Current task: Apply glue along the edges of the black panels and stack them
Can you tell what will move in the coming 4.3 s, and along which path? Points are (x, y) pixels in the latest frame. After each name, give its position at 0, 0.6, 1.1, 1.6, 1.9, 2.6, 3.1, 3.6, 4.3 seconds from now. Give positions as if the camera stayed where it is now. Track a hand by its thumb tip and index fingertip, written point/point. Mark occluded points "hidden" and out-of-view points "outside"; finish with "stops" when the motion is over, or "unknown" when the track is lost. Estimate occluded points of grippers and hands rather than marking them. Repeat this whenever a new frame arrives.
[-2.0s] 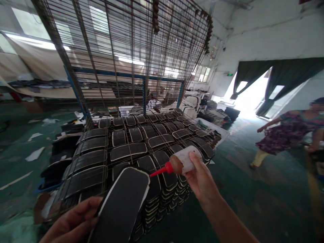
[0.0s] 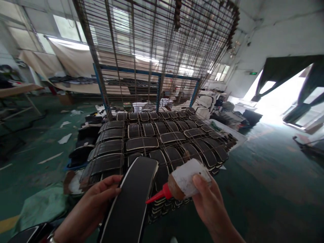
glue bottle with red nozzle: (185, 182) (176, 194) (176, 186) (172, 182) (159, 196) (154, 201) (142, 204) (134, 199) (134, 201)
black panel with white edging: (132, 199) (118, 206) (111, 192) (105, 188) (99, 191) (95, 191) (118, 170) (111, 175) (95, 201)
left hand: (127, 187)/(127, 180) (112, 189)/(113, 179) (96, 185)/(94, 178) (86, 196)/(76, 192) (79, 199)/(68, 196) (75, 203)/(65, 200) (112, 186)/(106, 183) unknown
right hand: (195, 175)/(192, 165) (186, 191)/(180, 168) (188, 184)/(182, 165) (183, 182)/(184, 162) (169, 197)/(169, 174) (166, 193)/(165, 176) (155, 190)/(143, 186) (146, 184)/(140, 180) (141, 182)/(132, 182)

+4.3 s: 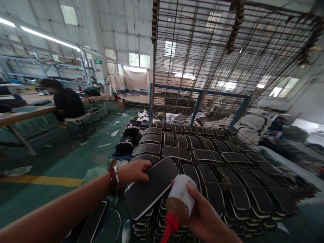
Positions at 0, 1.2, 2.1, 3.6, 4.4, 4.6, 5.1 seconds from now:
glue bottle with red nozzle: (180, 202) (219, 180) (208, 196) (206, 196) (205, 198) (206, 180) (223, 188)
black panel with white edging: (151, 187) (154, 197) (156, 201) (152, 194) (161, 192) (173, 208) (180, 200)
left hand: (151, 182)/(156, 173) (144, 199)/(149, 181) (155, 196)/(159, 184) (150, 184)/(149, 175) (157, 189)/(157, 177) (170, 204)/(170, 188) (178, 196)/(179, 182)
right hand: (188, 187)/(176, 184) (233, 175)/(228, 171) (220, 193)/(216, 183) (220, 199)/(216, 180) (216, 194)/(212, 190) (216, 176)/(215, 172) (233, 189)/(233, 175)

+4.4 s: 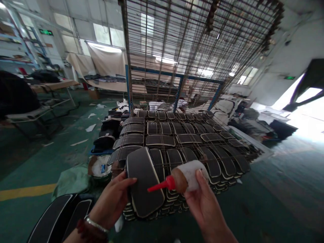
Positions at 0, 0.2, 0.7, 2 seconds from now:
glue bottle with red nozzle: (186, 178) (187, 162) (201, 165) (303, 182)
black panel with white edging: (144, 182) (157, 193) (163, 184) (292, 176)
left hand: (139, 179)/(139, 167) (153, 191)/(154, 176) (162, 181)/(162, 168) (301, 184)/(279, 167)
right hand: (196, 172)/(193, 169) (196, 156)/(195, 153) (210, 166)/(210, 153) (305, 178)/(286, 169)

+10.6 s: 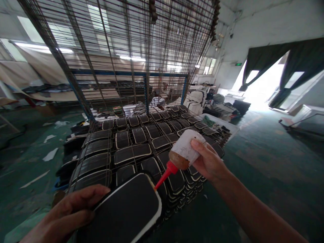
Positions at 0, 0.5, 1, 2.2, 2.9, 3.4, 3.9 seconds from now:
glue bottle with red nozzle: (184, 152) (187, 155) (185, 150) (172, 183) (175, 190) (183, 179) (176, 192)
black panel with white edging: (120, 217) hidden hidden (116, 212) (108, 200) hidden hidden
right hand: (192, 141)/(187, 141) (196, 144)/(190, 144) (192, 141)/(190, 141) (180, 180)/(178, 160) (185, 189)/(181, 166) (194, 177)/(193, 159) (187, 192)/(186, 167)

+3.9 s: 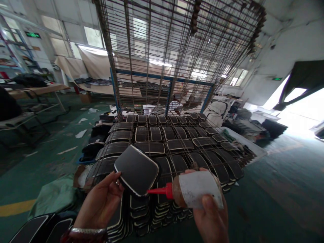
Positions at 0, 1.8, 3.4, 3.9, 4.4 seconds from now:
glue bottle with red nozzle: (194, 190) (172, 176) (210, 163) (208, 165) (199, 175)
black panel with white edging: hidden (154, 159) hidden hidden (141, 190)
right hand: (207, 192)/(205, 171) (185, 168)/(178, 164) (222, 155)/(217, 153) (219, 159)/(214, 157) (211, 168)/(207, 165)

